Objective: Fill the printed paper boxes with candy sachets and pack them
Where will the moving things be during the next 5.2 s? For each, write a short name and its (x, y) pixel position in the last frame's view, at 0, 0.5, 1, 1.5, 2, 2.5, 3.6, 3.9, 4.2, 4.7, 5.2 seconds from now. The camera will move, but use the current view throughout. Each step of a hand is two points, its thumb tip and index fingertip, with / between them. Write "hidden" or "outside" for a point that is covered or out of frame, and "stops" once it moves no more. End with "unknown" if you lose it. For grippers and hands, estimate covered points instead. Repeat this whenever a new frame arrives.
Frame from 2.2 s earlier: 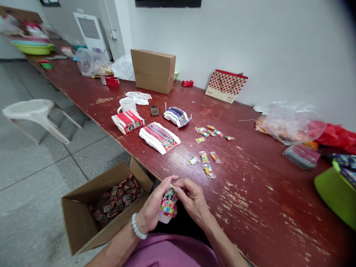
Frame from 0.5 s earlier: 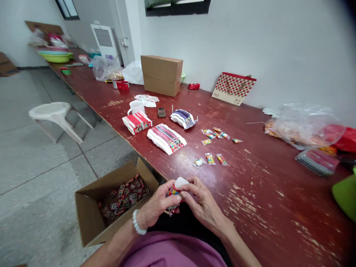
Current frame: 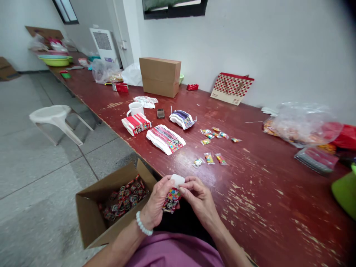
colorful printed paper box: (172, 199) (171, 199) (170, 198) (166, 190) hidden hidden hidden hidden hidden hidden hidden
colorful printed paper box: hidden hidden hidden hidden (174, 145) (174, 145) (174, 182) (174, 184) (174, 192) (174, 195) (173, 196)
left hand: (176, 180)/(179, 181) (174, 176)/(181, 175) (174, 175)/(183, 177) (167, 171)/(172, 170) (124, 177)/(124, 177) (143, 167)/(143, 164) (176, 184)/(172, 173) (174, 182)/(171, 168) (176, 181)/(175, 174) (177, 184)/(174, 181) (174, 179)/(179, 179)
right hand: (180, 189)/(180, 190) (180, 188)/(177, 189) (178, 184)/(176, 187) (167, 200)/(165, 176) (176, 146)/(183, 140) (181, 142)/(184, 145) (177, 176)/(178, 172) (179, 176)/(180, 171) (180, 177)/(179, 174) (180, 179)/(181, 184) (181, 179)/(182, 181)

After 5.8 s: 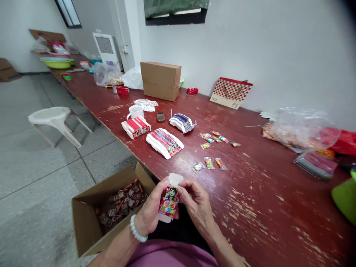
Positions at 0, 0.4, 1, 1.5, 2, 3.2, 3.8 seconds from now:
colorful printed paper box: (169, 201) (171, 204) (172, 203) (171, 205) (164, 221) (174, 206) (170, 204)
left hand: (170, 179)/(179, 184) (175, 184)/(180, 179) (172, 179)/(184, 182) (173, 179)/(183, 183) (171, 216)/(171, 208) (179, 206)/(184, 195) (170, 183)/(178, 187)
right hand: (179, 188)/(181, 189) (179, 189)/(177, 187) (178, 187)/(175, 187) (178, 195)/(174, 193) (217, 159)/(217, 156) (183, 191)/(184, 194) (184, 194)/(185, 187)

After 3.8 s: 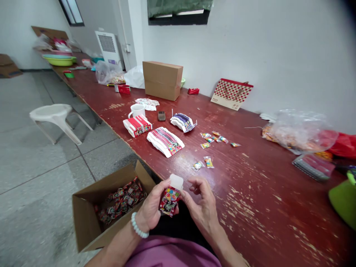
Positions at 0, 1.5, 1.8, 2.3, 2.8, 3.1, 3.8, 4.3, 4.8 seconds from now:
colorful printed paper box: (170, 200) (168, 198) (161, 198) (116, 187) hidden hidden hidden hidden hidden
colorful printed paper box: hidden hidden hidden hidden (174, 148) (171, 163) (179, 186) (188, 175) (185, 193)
left hand: (170, 180)/(178, 184) (171, 179)/(179, 186) (164, 178)/(168, 178) (115, 181)/(117, 180) (130, 176)/(131, 172) (147, 166)/(153, 165) (180, 170)/(192, 185) (181, 160)/(181, 155) (189, 205)/(198, 205)
right hand: (184, 191)/(186, 184) (171, 203)/(170, 190) (161, 211)/(162, 182) (172, 151)/(178, 144) (177, 145)/(184, 144) (180, 151)/(182, 154) (196, 171)/(197, 173) (205, 174)/(205, 176) (197, 178)/(196, 176)

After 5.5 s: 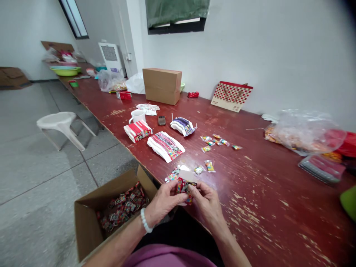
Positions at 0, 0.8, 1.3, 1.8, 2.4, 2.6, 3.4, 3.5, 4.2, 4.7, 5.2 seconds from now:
colorful printed paper box: (185, 189) (180, 206) (175, 205) (176, 205) (176, 208) (175, 210) (163, 222) (157, 229) (174, 206) (175, 210) (170, 207)
small candy sachet: (210, 166) (210, 166) (210, 166) (210, 166) (210, 166) (210, 166) (208, 163) (210, 164) (189, 189) (187, 198) hidden
left hand: (191, 197)/(190, 188) (185, 193)/(183, 192) (177, 179)/(189, 187) (181, 183)/(192, 192) (182, 184)/(192, 204) (181, 185)/(191, 202) (169, 220)/(170, 203) (158, 230)/(163, 211) (179, 212)/(182, 196) (184, 215)/(187, 201) (171, 185)/(182, 195)
right hand: (188, 187)/(185, 187) (187, 188)/(189, 183) (183, 192)/(183, 194) (184, 190)/(184, 193) (182, 190)/(183, 193) (182, 194)/(181, 197) (208, 162)/(210, 157) (208, 163)/(210, 157) (194, 183)/(195, 189) (189, 194)/(190, 200) (185, 195)/(185, 194)

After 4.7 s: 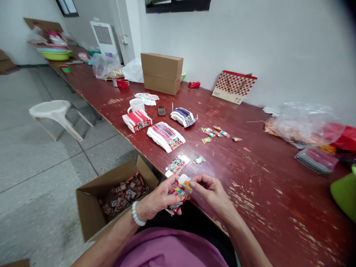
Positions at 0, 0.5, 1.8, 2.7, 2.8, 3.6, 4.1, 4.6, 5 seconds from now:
colorful printed paper box: (176, 197) (171, 194) (170, 196) (116, 198) (111, 198) hidden hidden hidden hidden
colorful printed paper box: (177, 165) (177, 165) (177, 165) (177, 165) (177, 165) (170, 172) (170, 192) (171, 199) (170, 198)
left hand: (185, 201)/(188, 188) (172, 173)/(183, 182) (172, 174)/(184, 178) (127, 178)/(126, 175) (119, 178)/(116, 173) (173, 185)/(167, 168) (177, 200)/(179, 196) (180, 217)/(188, 209) (181, 215)/(181, 207)
right hand: (190, 181)/(191, 187) (186, 182)/(185, 182) (178, 184)/(177, 189) (180, 172)/(183, 161) (184, 165)/(187, 158) (178, 168)/(181, 167) (180, 180)/(182, 184) (179, 195)/(182, 192) (181, 196)/(185, 201)

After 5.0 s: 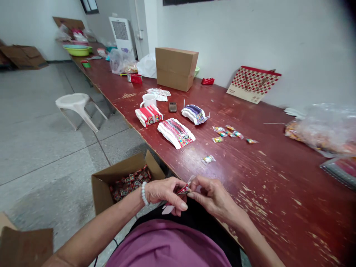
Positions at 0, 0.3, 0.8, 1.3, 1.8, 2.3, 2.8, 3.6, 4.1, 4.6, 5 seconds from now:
colorful printed paper box: (180, 193) (180, 198) (185, 186) (185, 192) (183, 192) (183, 191) (182, 192) (166, 211) (174, 189) (177, 187) (179, 189)
small candy sachet: (209, 159) (209, 159) (209, 159) (209, 159) (209, 159) (209, 159) (209, 159) (206, 159) (188, 174) hidden hidden
left hand: (189, 211)/(189, 203) (189, 216)/(185, 210) (189, 187)/(186, 175) (187, 181)/(186, 177) (187, 174)/(188, 171) (185, 168)/(197, 174) (184, 169)/(194, 173) (164, 211)/(173, 202) (177, 194)/(179, 187) (179, 169)/(187, 175) (182, 172)/(186, 176)
right hand: (189, 193)/(193, 197) (186, 198)/(190, 193) (193, 179)/(190, 182) (194, 178)/(192, 179) (193, 179)/(192, 181) (189, 178)/(191, 181) (188, 181)/(188, 186) (207, 158)/(211, 158) (193, 172)/(195, 173) (193, 177)/(193, 176) (186, 180)/(188, 173)

